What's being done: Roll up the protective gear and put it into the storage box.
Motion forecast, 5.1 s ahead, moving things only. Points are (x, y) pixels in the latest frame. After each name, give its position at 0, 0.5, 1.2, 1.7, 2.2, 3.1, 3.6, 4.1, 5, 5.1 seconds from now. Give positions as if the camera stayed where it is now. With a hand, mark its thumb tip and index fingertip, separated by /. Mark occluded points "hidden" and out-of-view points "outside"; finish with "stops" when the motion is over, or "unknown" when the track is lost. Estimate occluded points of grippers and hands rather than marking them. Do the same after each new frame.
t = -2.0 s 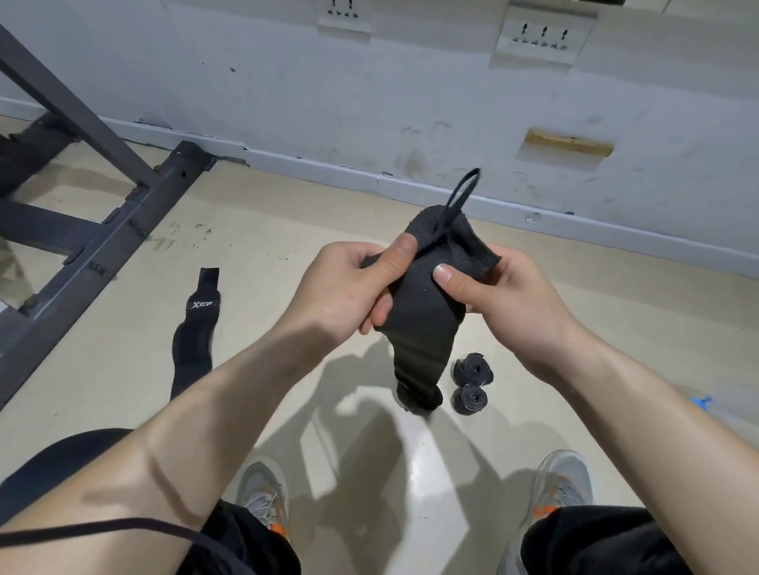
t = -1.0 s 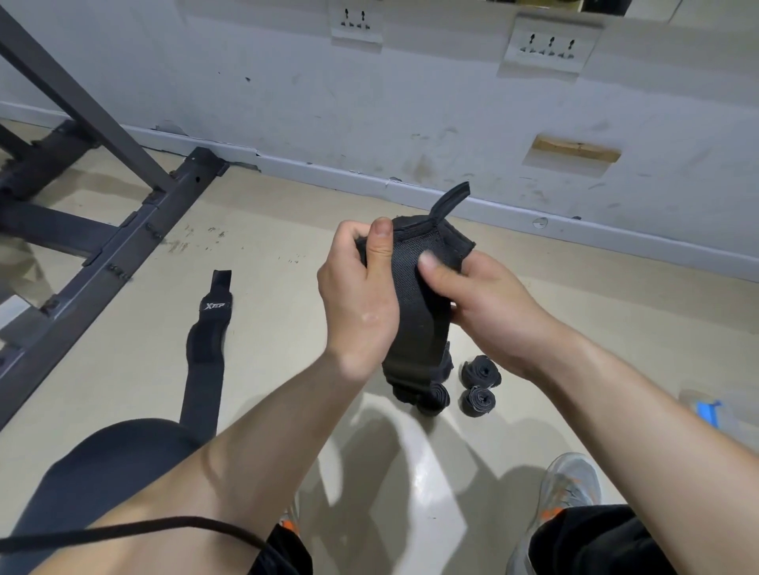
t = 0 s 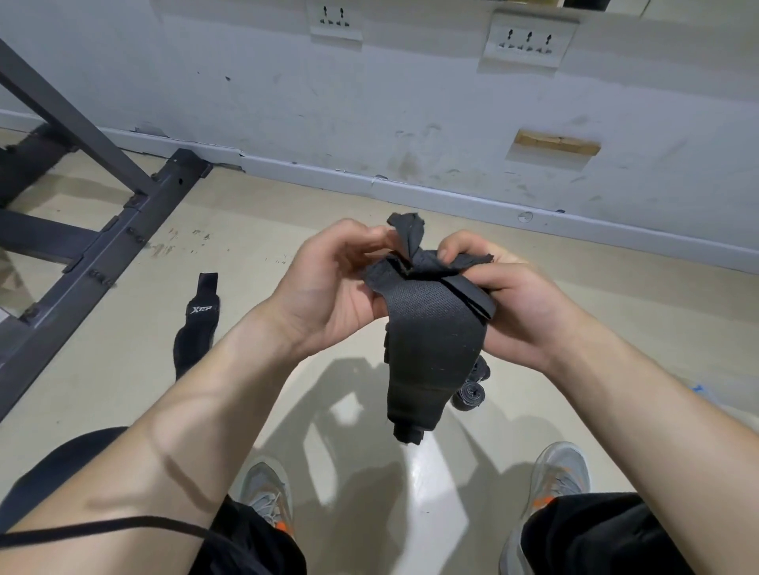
black wrist wrap: (429, 314) (422, 308) (429, 317) (433, 311) (426, 322) (425, 300) (426, 304) (435, 304) (442, 324) (438, 324)
left hand: (401, 253)/(406, 255) (418, 264)/(408, 227) (413, 287)/(413, 261) (416, 280)/(421, 256) (429, 283)/(408, 255) (411, 253)/(385, 249) (413, 251)/(415, 245) (416, 252)/(392, 254) (441, 294)/(435, 271) (441, 293)/(435, 267)
right hand: (441, 293)/(440, 265) (429, 267)/(426, 246) (432, 278)/(434, 258) (435, 276)/(437, 255) (435, 270)/(425, 269) (435, 254)/(463, 259) (450, 271)/(447, 254) (464, 264)/(454, 256) (454, 294)/(467, 267) (458, 295)/(470, 265)

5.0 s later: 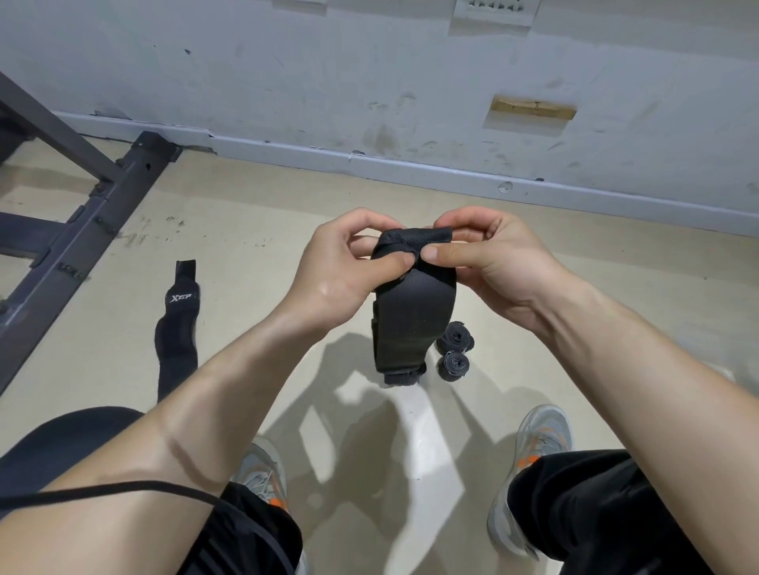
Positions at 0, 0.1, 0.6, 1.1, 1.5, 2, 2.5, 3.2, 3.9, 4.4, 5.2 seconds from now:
left hand: (411, 260)/(404, 237) (410, 259)/(403, 232) (400, 262)/(393, 230) (382, 194)/(412, 220) (402, 252)/(413, 245) (400, 252)/(412, 241) (398, 264)/(401, 237) (400, 252)/(395, 232) (391, 225)/(396, 225) (401, 259)/(399, 224) (397, 238)/(397, 233)
right hand: (423, 259)/(436, 231) (426, 259)/(437, 228) (422, 258)/(437, 230) (420, 259)/(445, 235) (413, 267)/(435, 244) (419, 263)/(423, 207) (415, 269)/(417, 234) (426, 233)/(425, 224) (414, 254)/(419, 223) (421, 219)/(407, 242) (414, 239)/(418, 217)

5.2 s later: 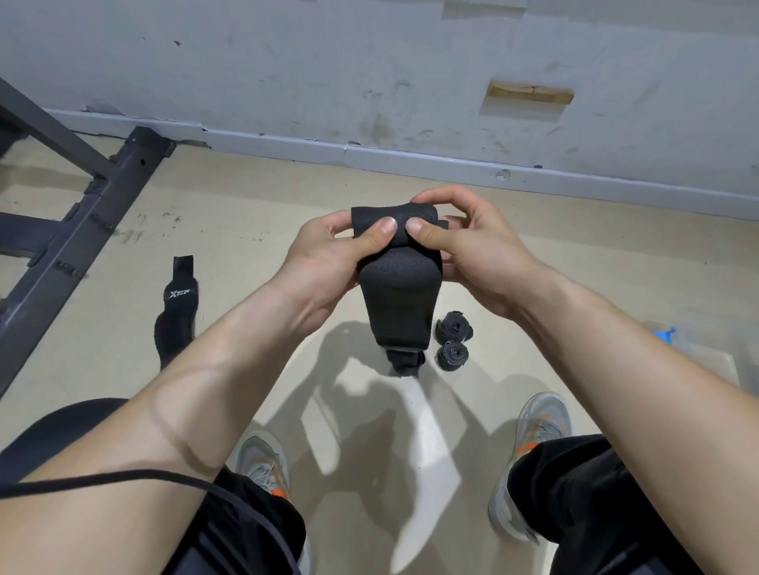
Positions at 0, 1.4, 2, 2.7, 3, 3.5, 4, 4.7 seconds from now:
black wrist wrap: (400, 270) (394, 266) (405, 276) (405, 281) (405, 285) (402, 275) (401, 284) (400, 293)
left hand: (390, 225)/(391, 221) (389, 221)/(394, 215) (398, 257)/(392, 223) (404, 247)/(388, 216) (408, 245)/(388, 217) (408, 257)/(397, 240) (384, 222)/(414, 244) (397, 248)/(379, 229)
right hand: (407, 227)/(412, 204) (405, 213)/(397, 217) (406, 228)/(406, 210) (408, 207)/(403, 225) (416, 209)/(404, 224) (411, 220)/(410, 212) (399, 241)/(404, 219) (402, 225)/(396, 239)

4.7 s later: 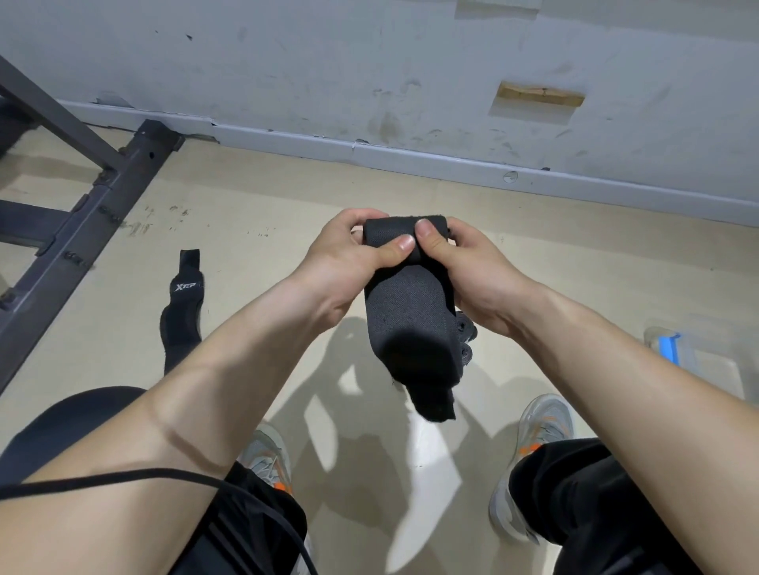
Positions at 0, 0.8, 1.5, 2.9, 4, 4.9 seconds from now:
black wrist wrap: (410, 290) (424, 275) (402, 264) (426, 269) (414, 253) (434, 279)
left hand: (408, 245)/(390, 226) (419, 248)/(401, 235) (382, 217)/(397, 231) (436, 264)/(410, 219) (411, 223)/(376, 202) (446, 246)/(417, 228)
right hand: (414, 223)/(407, 237) (419, 227)/(417, 224) (389, 265)/(401, 257) (428, 216)/(408, 252) (402, 263)/(398, 265) (429, 230)/(417, 260)

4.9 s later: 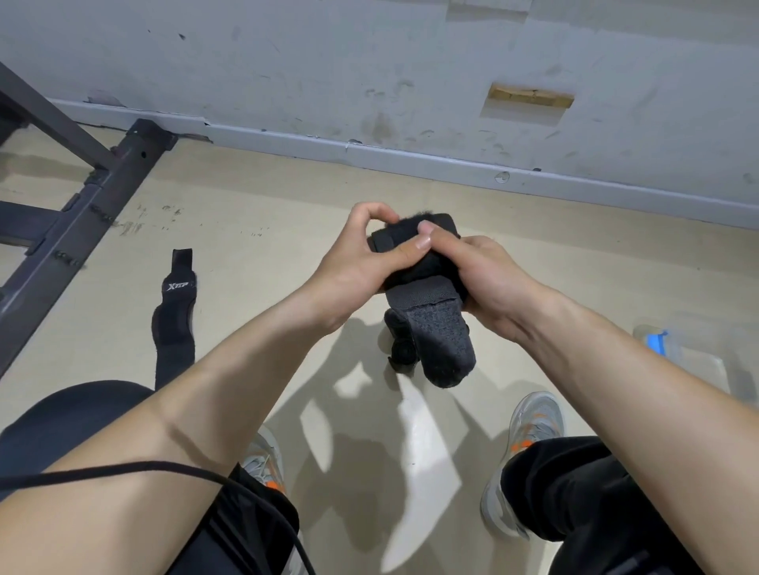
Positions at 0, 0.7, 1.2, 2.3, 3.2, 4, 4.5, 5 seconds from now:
black wrist wrap: (422, 275) (379, 237) (404, 255) (430, 259) (434, 285) (376, 256) (407, 266) (400, 280)
left hand: (433, 242)/(405, 224) (371, 213)/(375, 217) (410, 258)/(399, 229) (418, 224)/(434, 240) (426, 256)/(434, 243) (371, 231)/(373, 224) (397, 233)/(409, 237) (396, 244)/(402, 249)
right hand: (417, 226)/(406, 257) (416, 295)/(396, 263) (432, 255)/(425, 255) (424, 218)/(429, 230) (431, 238)/(439, 235) (407, 259)/(413, 254) (422, 231)/(427, 230) (412, 244)/(394, 253)

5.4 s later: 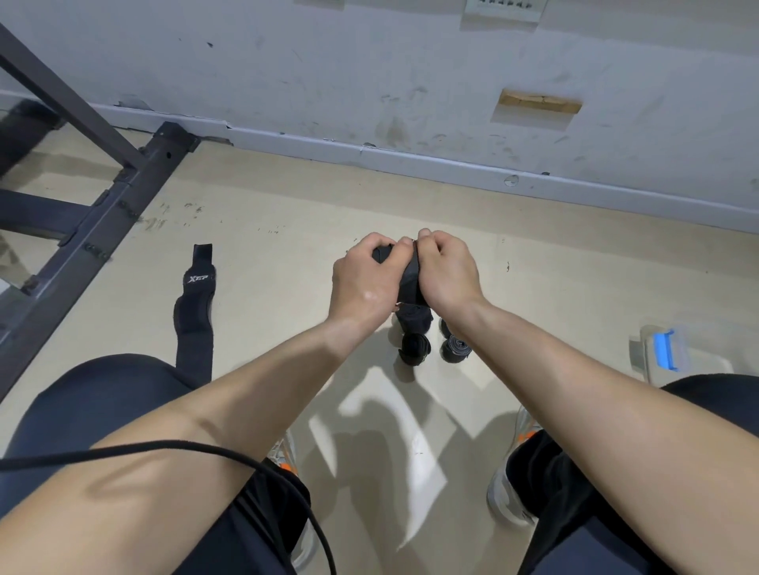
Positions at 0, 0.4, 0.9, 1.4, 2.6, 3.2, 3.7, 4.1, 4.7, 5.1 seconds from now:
black wrist wrap: (408, 273) (435, 312) (460, 386) stops
black wrist wrap: (194, 315) (194, 315) (194, 315) (194, 315) (194, 334) (206, 328) (284, 314) (355, 282) (412, 271) (429, 259)
left hand: (406, 236)/(406, 253) (423, 279)/(435, 298) (446, 375)/(444, 376) (441, 382)/(451, 383) (202, 382)/(176, 384) (226, 362)/(224, 364) (280, 283)/(283, 287) (303, 235)/(330, 216) (405, 192)/(394, 197) (434, 184)/(413, 194)
right hand: (426, 228)/(421, 261) (431, 293)/(435, 309) (467, 365)/(466, 388) (476, 379)/(463, 397) (245, 371)/(248, 375) (283, 344)/(277, 349) (313, 289)/(307, 273) (385, 230)/(370, 223) (483, 252)/(450, 231) (468, 193)/(451, 189)

